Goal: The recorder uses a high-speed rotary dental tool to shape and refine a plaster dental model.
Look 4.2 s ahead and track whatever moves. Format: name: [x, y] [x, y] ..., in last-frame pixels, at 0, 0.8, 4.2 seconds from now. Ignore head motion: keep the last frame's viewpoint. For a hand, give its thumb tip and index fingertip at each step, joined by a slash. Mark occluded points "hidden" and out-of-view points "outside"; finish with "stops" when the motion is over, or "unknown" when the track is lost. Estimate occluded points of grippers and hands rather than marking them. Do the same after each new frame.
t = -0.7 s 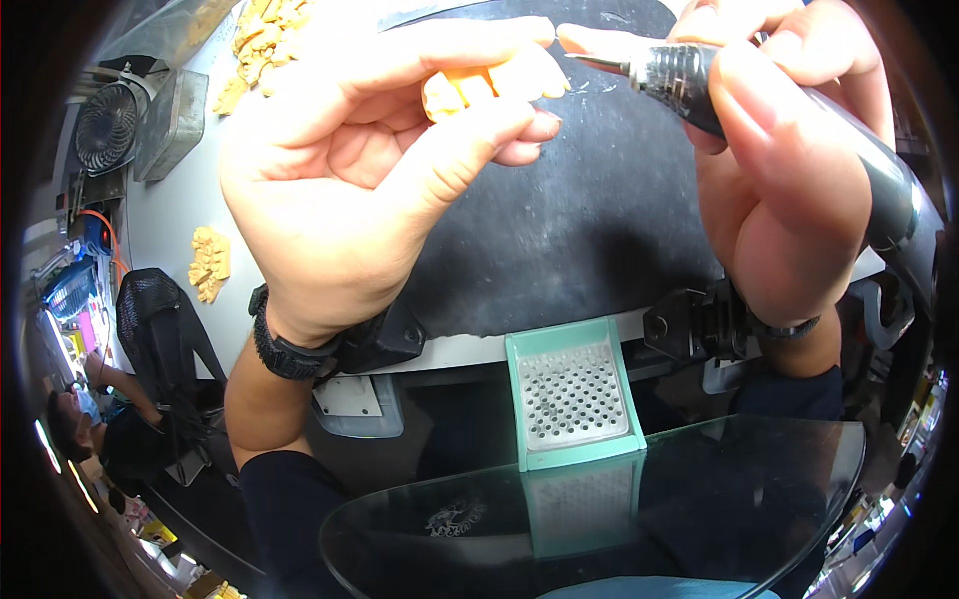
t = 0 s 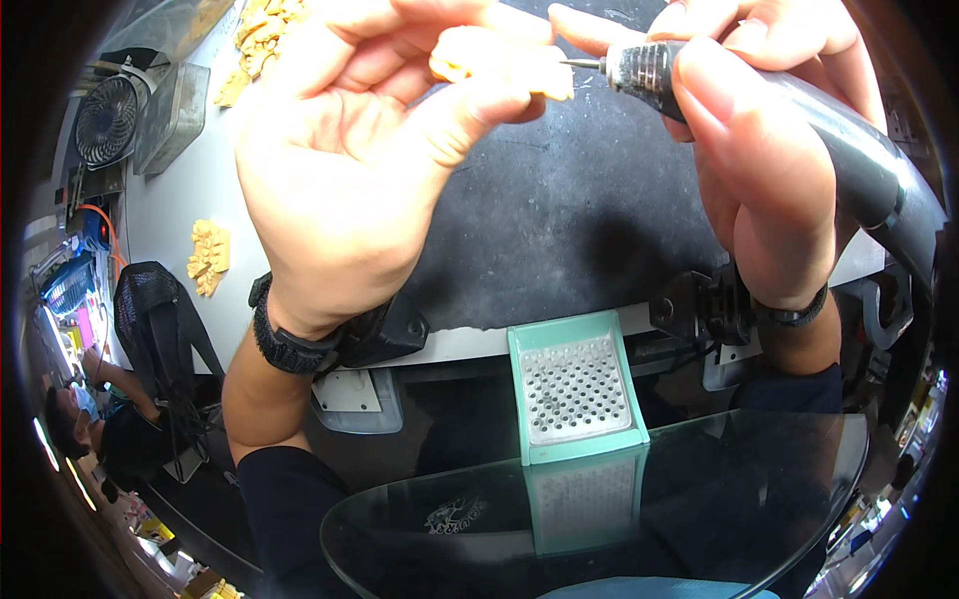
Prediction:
dark gray rotary dental handpiece: [802, 127] [773, 133] [769, 145]
left hand: [461, 63]/outside [404, 92]/outside [380, 93]/outside
right hand: [747, 142]/[752, 61] [728, 176]/[765, 102] [714, 155]/[748, 66]

